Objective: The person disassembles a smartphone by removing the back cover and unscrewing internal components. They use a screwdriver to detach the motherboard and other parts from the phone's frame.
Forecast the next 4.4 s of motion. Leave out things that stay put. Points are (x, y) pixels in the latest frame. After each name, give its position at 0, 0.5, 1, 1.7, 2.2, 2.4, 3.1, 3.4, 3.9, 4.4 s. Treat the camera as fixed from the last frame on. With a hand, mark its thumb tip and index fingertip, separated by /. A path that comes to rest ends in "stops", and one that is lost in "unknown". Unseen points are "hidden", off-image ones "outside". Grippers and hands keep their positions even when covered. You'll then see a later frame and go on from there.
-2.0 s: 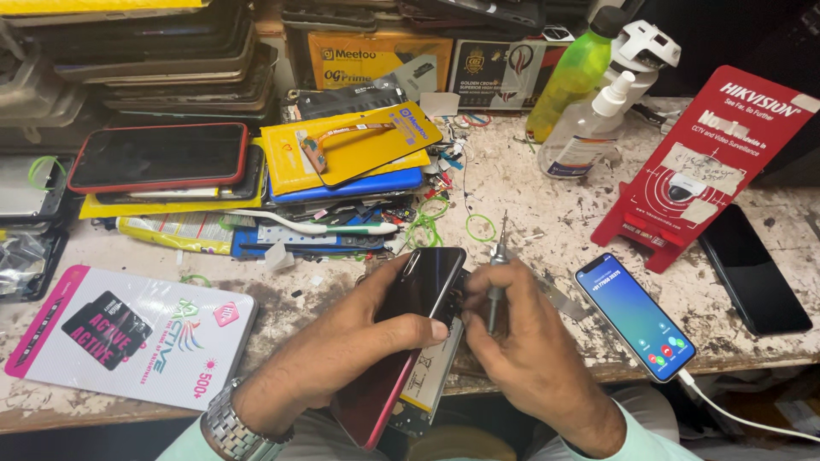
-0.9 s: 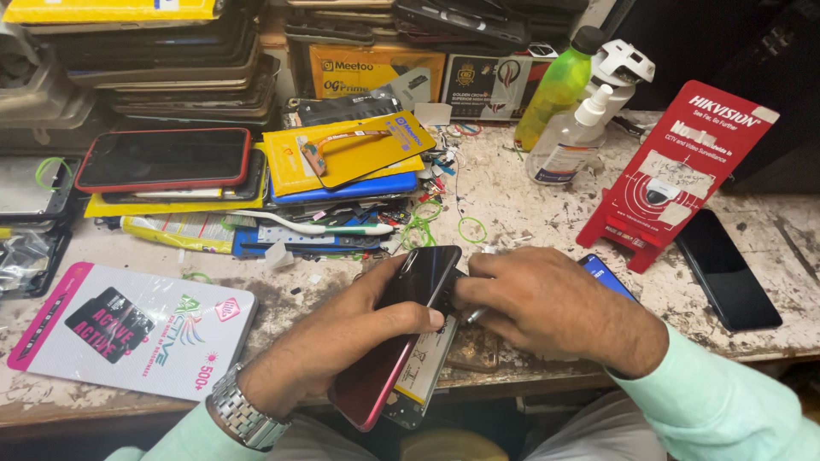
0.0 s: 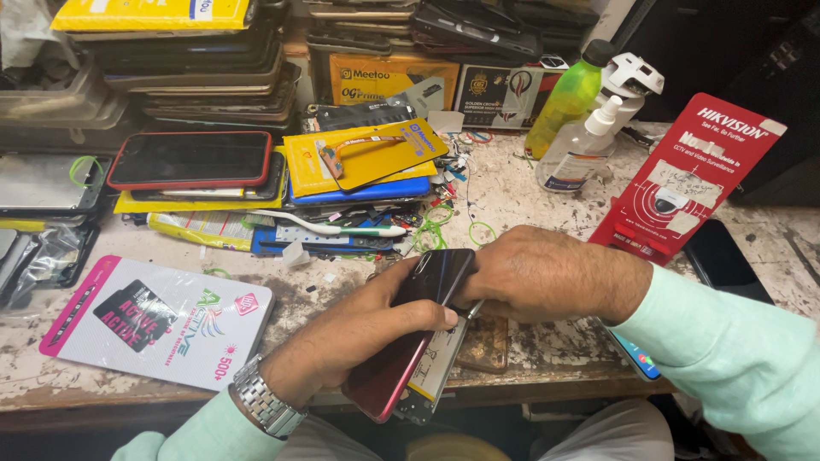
silver precision screwdriver: (475, 309) (481, 307) (502, 316) (502, 315) (499, 327) (502, 331) (512, 329) (519, 323) (504, 332) (554, 272)
right hand: (484, 314)/(466, 304) (494, 320)/(471, 305) (484, 323)/(492, 299) (478, 322)/(481, 304) (479, 333)/(482, 315) (494, 338)/(490, 312) (516, 338)/(478, 305) (522, 333)/(491, 308) (513, 344)/(474, 313) (533, 254)/(496, 262)

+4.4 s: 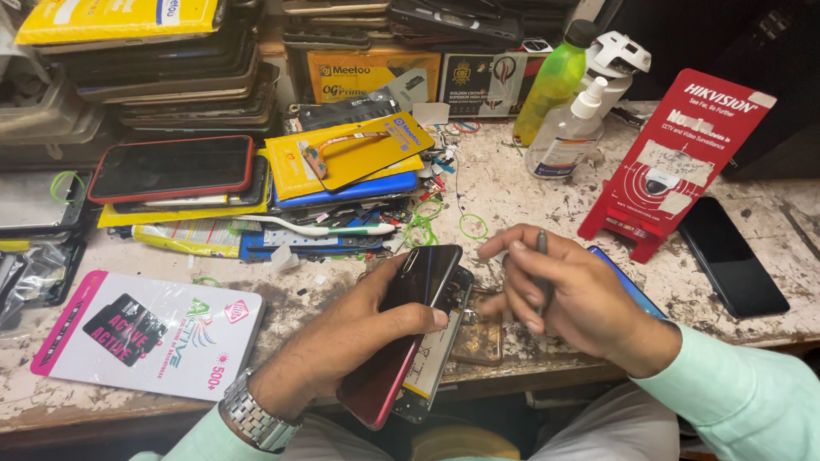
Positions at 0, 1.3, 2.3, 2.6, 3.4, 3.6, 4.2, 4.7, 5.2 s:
red and black phone back cover: (401, 337) (400, 323) (385, 260) (414, 281) (419, 302) stops
opened smartphone body with battery: (433, 350) (428, 333) (610, 287) (616, 299) (528, 316) (469, 340) (331, 394) (368, 369) (402, 373)
silver precision screwdriver: (542, 262) (573, 296) (691, 332) (701, 342) (607, 346) (545, 362) (542, 335) (509, 351) (580, 293)
left hand: (435, 316)/(418, 267) (420, 299)/(423, 259) (353, 215)/(423, 216) (396, 242)/(436, 252) (481, 251)/(478, 230) (396, 271)/(479, 287) (236, 358)/(341, 314) (292, 314)/(402, 309) (338, 314)/(424, 300)
right hand: (520, 245)/(485, 256) (546, 288)/(522, 286) (652, 323)/(625, 289) (664, 337)/(634, 301) (573, 352)/(555, 296) (507, 371)/(481, 318) (508, 342)/(504, 319) (503, 368)/(497, 350) (591, 280)/(552, 281)

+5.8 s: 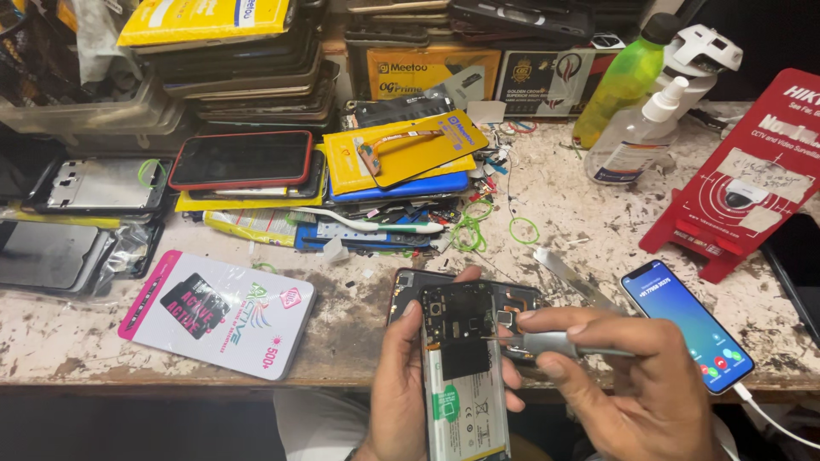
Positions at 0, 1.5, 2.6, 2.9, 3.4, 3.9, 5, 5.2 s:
opened smartphone body with battery: (463, 380) (468, 376) (463, 365) (468, 363) (469, 368) (480, 372) (470, 372) (469, 374)
silver precision screwdriver: (564, 343) (530, 342) (506, 314) (513, 317) (527, 320) (541, 313) stops
left hand: (407, 306)/(474, 270) (414, 307)/(473, 267) (412, 287)/(470, 255) (419, 282)/(482, 254) (419, 287)/(484, 255) (430, 287)/(491, 257) (419, 287)/(482, 256) (417, 290)/(478, 258)
right hand: (556, 364)/(591, 330) (526, 371)/(533, 323) (534, 347)/(511, 311) (539, 346)/(526, 308) (543, 336)/(529, 301) (550, 329)/(538, 278) (547, 336)/(538, 294) (537, 319)/(524, 274)

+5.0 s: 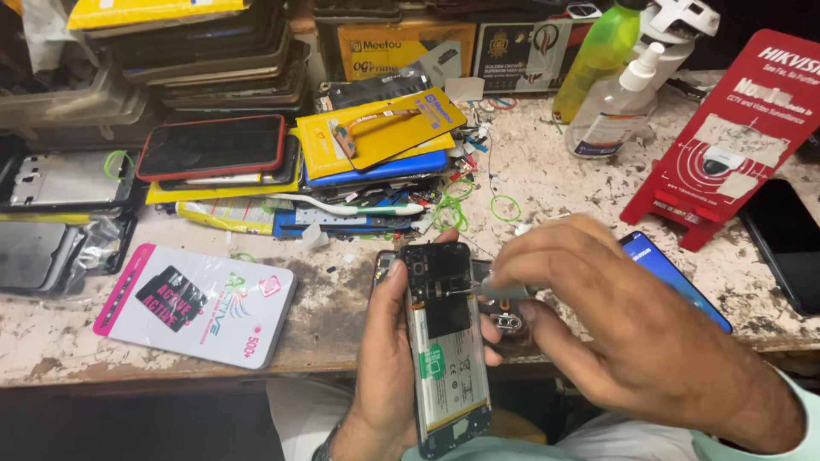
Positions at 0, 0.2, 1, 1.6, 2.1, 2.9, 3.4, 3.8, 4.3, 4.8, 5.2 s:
opened smartphone body with battery: (446, 348) (446, 350) (422, 377) (445, 373) (451, 373) stops
silver precision screwdriver: (504, 289) (506, 286) (536, 282) (543, 303) (493, 334) (476, 336) (476, 333) (473, 331) (485, 322) (472, 330) (485, 328)
left hand: (392, 266)/(456, 232) (390, 269)/(453, 235) (358, 306)/(441, 297) (383, 290)/(476, 286) (397, 298)/(453, 259) (402, 297)/(457, 259) (408, 293)/(463, 256) (406, 294)/(462, 260) (408, 293)/(461, 261) (409, 295)/(465, 264) (411, 291)/(468, 260)
right hand: (519, 308)/(509, 266) (507, 291)/(493, 246) (536, 305)/(525, 276) (546, 328)/(540, 295) (506, 363)/(497, 321) (496, 375)/(484, 327) (486, 375)/(469, 319) (479, 359)/(461, 309) (479, 351)/(471, 303) (484, 364)/(466, 307) (505, 344)/(488, 284)

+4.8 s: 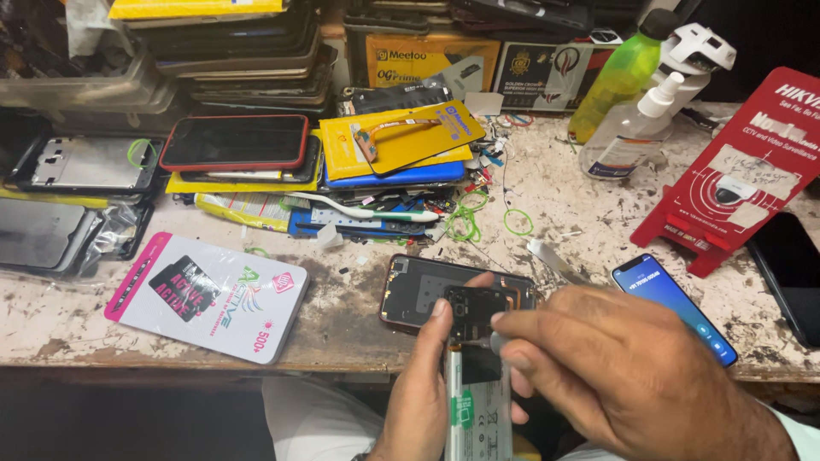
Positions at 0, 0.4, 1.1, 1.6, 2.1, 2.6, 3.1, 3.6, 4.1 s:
opened smartphone body with battery: (478, 388) (479, 385) (487, 391) (479, 386) (477, 381) (478, 374) stops
silver precision screwdriver: (501, 342) (515, 341) (511, 352) (504, 349) (514, 335) (532, 327) (506, 324) (526, 323) (510, 328)
right hand: (512, 377)/(497, 319) (535, 358)/(520, 297) (534, 374)/(522, 345) (531, 376)/(510, 333) (523, 374)/(509, 309) (520, 372)/(515, 303) (526, 370)/(520, 321) (532, 362)/(524, 304) (533, 369)/(523, 330)

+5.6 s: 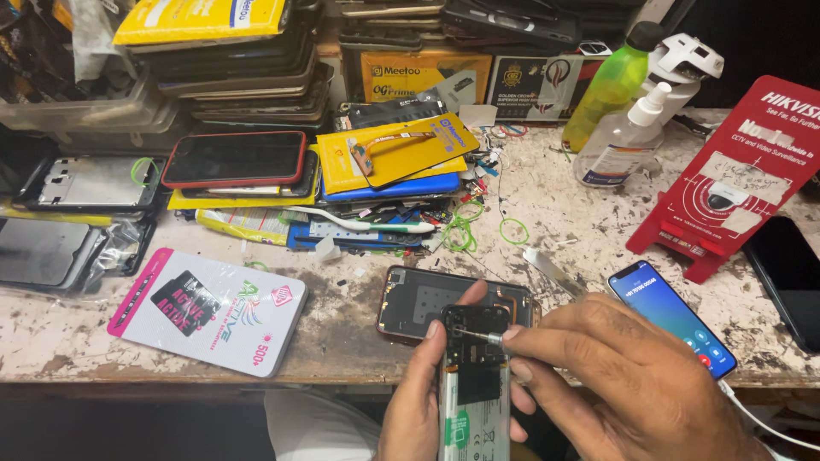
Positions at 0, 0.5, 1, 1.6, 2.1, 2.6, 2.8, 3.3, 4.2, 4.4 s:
opened smartphone body with battery: (474, 400) (478, 409) (477, 407) (480, 405) (479, 403) (485, 396) (492, 392) (490, 391) (486, 391) (463, 394)
silver precision screwdriver: (505, 339) (515, 345) (522, 345) (527, 333) (503, 332) (514, 322) (529, 311) (543, 309) (526, 314) (564, 304)
left hand: (430, 330)/(479, 292) (440, 332)/(485, 293) (434, 330)/(482, 293) (441, 327)/(487, 294) (440, 324)/(484, 290) (445, 316)/(489, 284) (453, 314)/(497, 284) (449, 312)/(497, 281) (438, 316)/(498, 293) (405, 320)/(499, 323)
right hand: (522, 386)/(515, 343) (527, 381)/(523, 328) (531, 396)/(489, 338) (536, 386)/(499, 331) (528, 368)/(509, 322) (535, 347)/(522, 312) (529, 338)/(534, 287) (543, 341)/(543, 296) (559, 364)/(544, 325) (569, 335)/(555, 297)

